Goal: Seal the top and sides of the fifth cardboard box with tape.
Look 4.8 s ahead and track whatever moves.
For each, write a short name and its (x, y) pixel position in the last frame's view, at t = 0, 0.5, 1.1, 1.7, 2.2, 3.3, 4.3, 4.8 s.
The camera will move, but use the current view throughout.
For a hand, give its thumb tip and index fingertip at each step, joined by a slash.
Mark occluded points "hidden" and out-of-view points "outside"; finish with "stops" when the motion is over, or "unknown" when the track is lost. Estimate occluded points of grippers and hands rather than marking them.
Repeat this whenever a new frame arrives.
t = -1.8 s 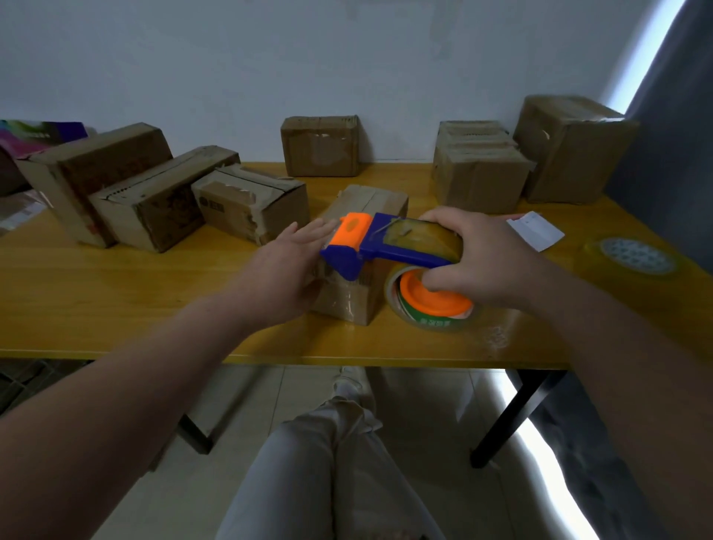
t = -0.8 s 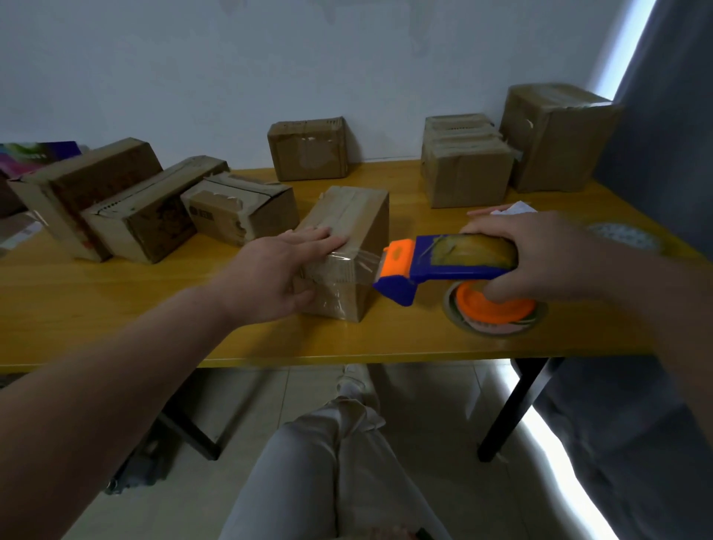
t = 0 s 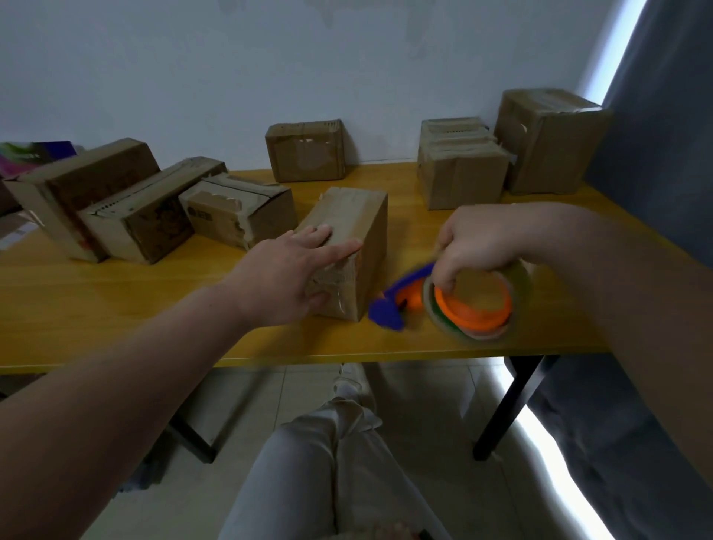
blue and orange tape dispenser: (451, 296) (438, 256) (470, 267) stops
small narrow cardboard box: (348, 251) (345, 252) (341, 251) (339, 250) (337, 250) (337, 233) (328, 263) (334, 264)
left hand: (332, 291)/(363, 231) (338, 270)/(364, 227) (337, 258)/(356, 235) (339, 265)/(354, 241) (330, 285)/(345, 246) (316, 212)/(287, 159) (306, 277)/(311, 256) (366, 251)/(352, 227)
right hand: (428, 291)/(438, 278) (445, 263)/(450, 225) (363, 258)/(348, 236) (348, 271)/(348, 247) (346, 268)/(357, 259) (348, 173)/(352, 183) (344, 270)/(355, 257) (405, 243)/(357, 239)

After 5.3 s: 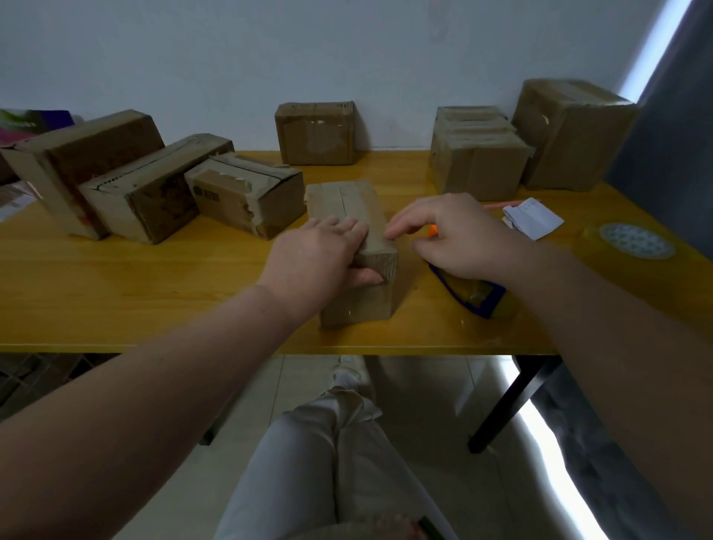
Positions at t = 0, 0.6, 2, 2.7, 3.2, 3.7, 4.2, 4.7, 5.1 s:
blue and orange tape dispenser: (472, 288) (472, 288) (458, 183) (448, 176) (451, 176) (449, 175) (452, 202) (507, 214) (492, 238)
small narrow cardboard box: (353, 254) (354, 254) (370, 254) (378, 243) stops
left hand: (386, 273)/(372, 218) (380, 267)/(369, 221) (354, 216)/(380, 194) (396, 240)/(397, 218) (384, 271)/(391, 230) (355, 157)/(371, 195) (338, 208)/(345, 215) (320, 225)/(318, 241) (325, 242)/(323, 258)
right hand: (415, 239)/(376, 234) (422, 236)/(382, 231) (452, 203)/(487, 147) (452, 208)/(470, 141) (456, 209)/(471, 141) (467, 216)/(463, 136) (481, 230)/(450, 157) (537, 235)/(499, 176) (521, 261)/(485, 207)

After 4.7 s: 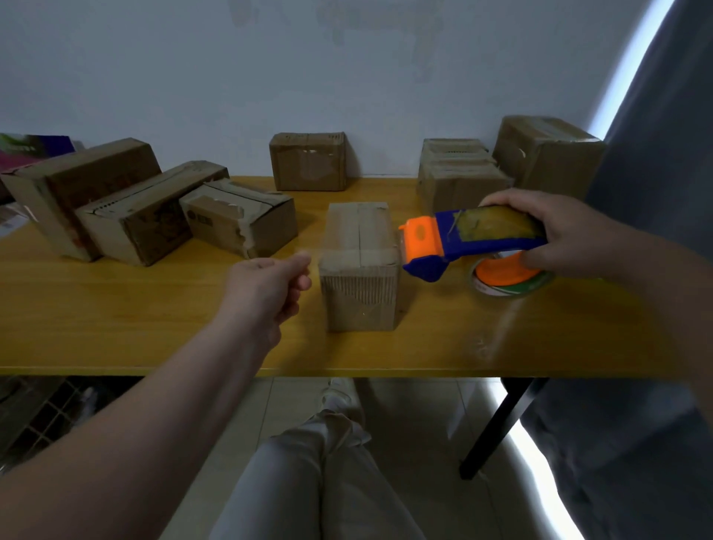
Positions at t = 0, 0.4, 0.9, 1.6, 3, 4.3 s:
blue and orange tape dispenser: (481, 243) (473, 263) (451, 283) (390, 284) (442, 296) (421, 305)
small narrow cardboard box: (360, 266) (360, 266) (360, 266) (338, 253) (341, 260) (329, 261)
left hand: (307, 251)/(305, 266) (312, 266)/(310, 282) (300, 263)/(306, 270) (321, 299)/(345, 231) (312, 267)/(347, 232) (337, 264)/(352, 244)
right hand: (511, 262)/(474, 208) (498, 286)/(463, 235) (474, 314)/(446, 259) (402, 301)/(398, 242) (420, 278)/(438, 257) (362, 266)/(353, 237)

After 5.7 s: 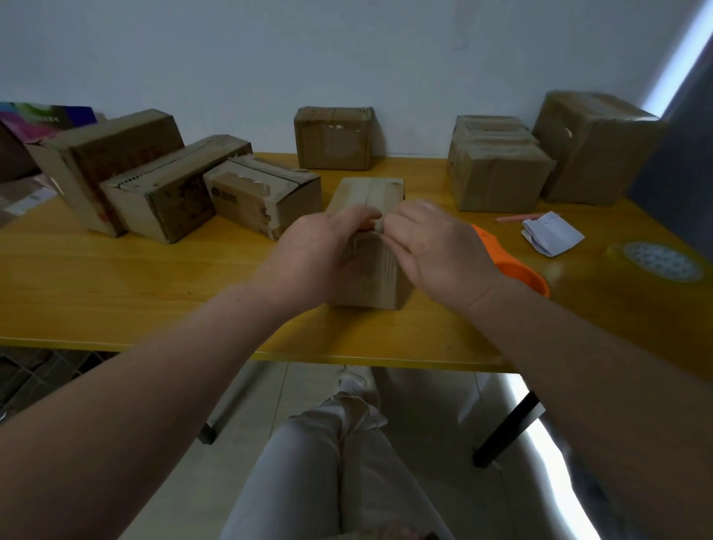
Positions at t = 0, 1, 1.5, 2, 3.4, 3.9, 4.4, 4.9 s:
small narrow cardboard box: (367, 243) (372, 242) (368, 245) (375, 258) (383, 258) (385, 258) (383, 257) (395, 205)
left hand: (356, 255)/(378, 208) (349, 184)/(328, 135) (354, 196)/(347, 154) (346, 269)/(352, 246) (425, 265)/(387, 230) (411, 281)/(386, 241) (362, 209)/(357, 207) (342, 175)/(344, 188)
right hand: (387, 235)/(388, 238) (395, 147)/(402, 161) (395, 147)/(402, 162) (392, 267)/(392, 261) (427, 238)/(405, 233) (436, 240)/(403, 238) (368, 236)/(393, 223) (358, 202)/(405, 179)

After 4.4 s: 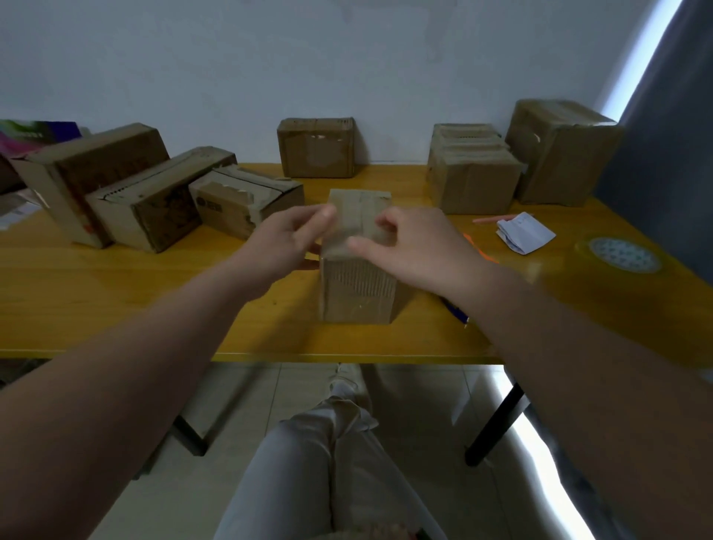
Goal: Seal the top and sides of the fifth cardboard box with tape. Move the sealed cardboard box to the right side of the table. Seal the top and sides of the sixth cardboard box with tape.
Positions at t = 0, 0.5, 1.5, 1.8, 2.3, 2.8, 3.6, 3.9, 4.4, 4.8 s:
small narrow cardboard box: (358, 256) (373, 212) (389, 147) (395, 147) (397, 146) (399, 141) stops
cardboard box with torn label patch: (316, 148) (316, 148) (316, 148) (316, 148) (317, 144) (318, 146) (308, 150) (315, 140) (357, 170) (352, 266)
left hand: (339, 213)/(336, 211) (321, 182)/(324, 194) (316, 207)/(318, 187) (312, 201)/(315, 187) (309, 152)/(297, 134) (305, 148)/(287, 128) (292, 133)/(273, 130) (287, 116)/(275, 120) (313, 126)/(300, 127) (302, 227)/(303, 201)
right hand: (345, 238)/(371, 226) (338, 207)/(383, 185) (390, 162)/(382, 151) (394, 163)/(392, 152) (390, 162)/(388, 130) (372, 137)/(366, 119) (330, 143)/(333, 121) (336, 130)/(341, 106) (405, 144)/(405, 128) (407, 226)/(413, 224)

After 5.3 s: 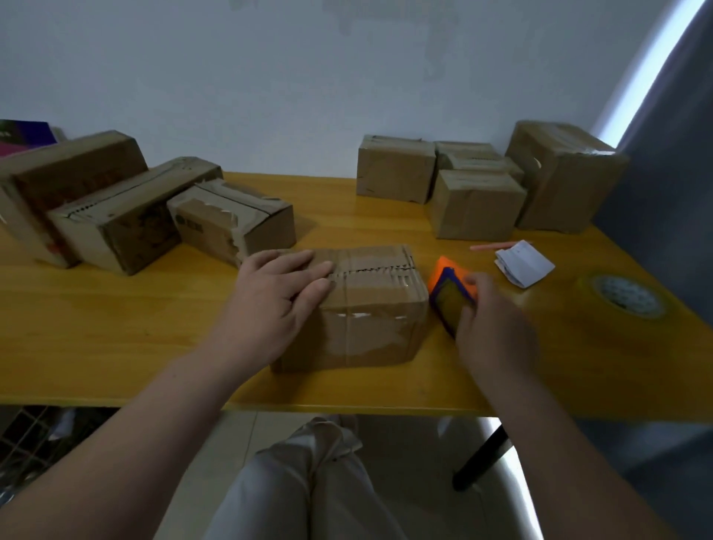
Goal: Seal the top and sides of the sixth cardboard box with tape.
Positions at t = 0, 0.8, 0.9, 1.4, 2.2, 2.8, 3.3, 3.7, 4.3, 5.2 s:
blue and orange tape dispenser: (455, 298) (389, 219) (392, 218) (394, 222) (437, 225) (432, 228) (429, 227) (428, 225) (431, 236) (471, 263)
left hand: (327, 277)/(333, 256) (322, 275)/(333, 264) (313, 256)/(321, 252) (310, 227)/(316, 236) (255, 254)/(258, 264) (270, 268)/(269, 280) (267, 291)/(273, 302) (318, 285)/(305, 260) (359, 313)/(370, 263) (357, 293)/(360, 246)
right hand: (465, 300)/(469, 268) (401, 237)/(378, 172) (406, 237)/(383, 172) (410, 244)/(382, 174) (453, 247)/(417, 180) (454, 248)/(421, 178) (454, 243)/(421, 180) (452, 241)/(419, 179) (459, 247)/(419, 187) (496, 280)/(460, 218)

